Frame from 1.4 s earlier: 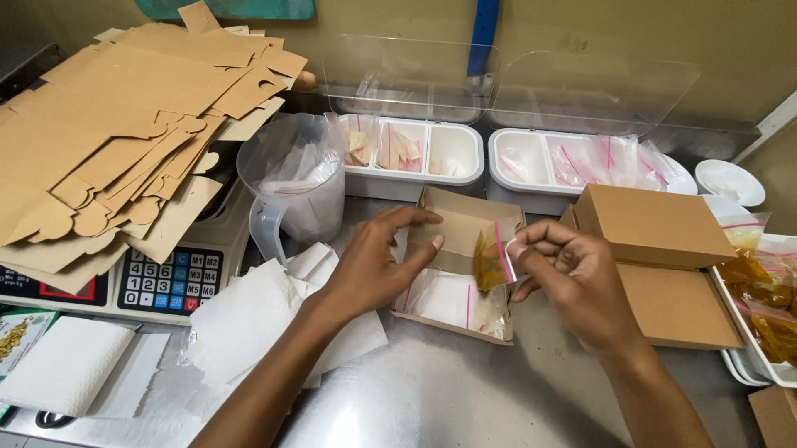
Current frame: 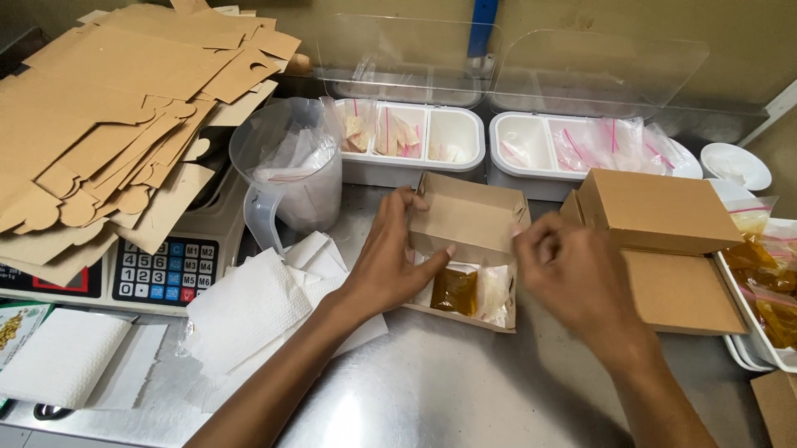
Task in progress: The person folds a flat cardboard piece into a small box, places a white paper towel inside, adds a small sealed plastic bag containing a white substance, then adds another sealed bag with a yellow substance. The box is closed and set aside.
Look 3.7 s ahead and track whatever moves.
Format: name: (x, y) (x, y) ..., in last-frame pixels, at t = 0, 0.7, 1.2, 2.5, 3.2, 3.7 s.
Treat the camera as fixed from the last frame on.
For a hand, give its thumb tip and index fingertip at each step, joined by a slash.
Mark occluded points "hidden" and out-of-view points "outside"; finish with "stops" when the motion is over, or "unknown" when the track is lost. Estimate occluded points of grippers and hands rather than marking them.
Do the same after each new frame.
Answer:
small brown cardboard box with hinged lid: (463, 255) (464, 248) (489, 297) (412, 400) (412, 397) (424, 361)
small zip bag of yellow substance: (455, 290) (457, 284) (446, 333) hidden hidden hidden
left hand: (444, 253)/(429, 208) (494, 386)/(447, 328) (494, 398)/(399, 302) outside/(345, 386) outside/(351, 371) outside/(422, 438)
right hand: (520, 238)/(525, 247) (529, 210)/(527, 196) (558, 312)/(568, 270) outside/(483, 382) outside/(475, 393) (475, 442)/(490, 367)

